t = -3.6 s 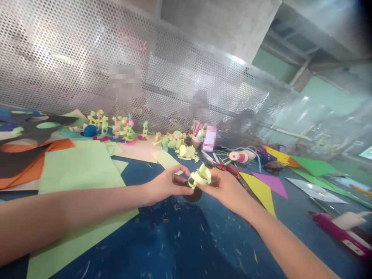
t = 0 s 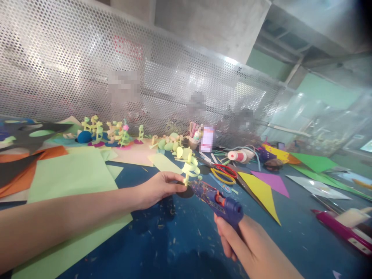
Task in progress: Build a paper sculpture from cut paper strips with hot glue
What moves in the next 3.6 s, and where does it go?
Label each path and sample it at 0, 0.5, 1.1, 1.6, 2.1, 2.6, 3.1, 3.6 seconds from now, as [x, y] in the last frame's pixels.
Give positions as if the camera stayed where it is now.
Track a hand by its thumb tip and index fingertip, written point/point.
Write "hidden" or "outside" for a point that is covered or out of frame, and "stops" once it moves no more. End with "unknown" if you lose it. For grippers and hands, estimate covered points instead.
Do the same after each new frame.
dark blue hot glue gun: [221, 204] [222, 204] [226, 202] [223, 202] [222, 204] [237, 208] hidden hidden
left hand: [187, 189]/[186, 184] [187, 189]/[187, 184] [187, 189]/[187, 184] [189, 189]/[189, 185] [188, 190]/[188, 184] [187, 190]/[186, 183] [189, 193]/[190, 188] [188, 194]/[190, 191]
right hand: [218, 219]/[228, 247] [220, 222]/[230, 251] [222, 218]/[233, 246] [221, 217]/[234, 251] [220, 218]/[232, 250] [242, 213]/[245, 206] [192, 185]/[188, 184] [192, 187]/[189, 188]

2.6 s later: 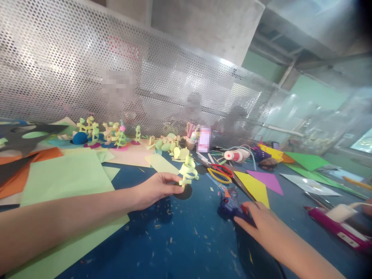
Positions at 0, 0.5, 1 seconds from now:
left hand: [184, 189]/[183, 183] [186, 193]/[187, 188] [185, 194]/[187, 190]
right hand: [238, 212]/[241, 205] [189, 185]/[184, 183] [189, 187]/[186, 187]

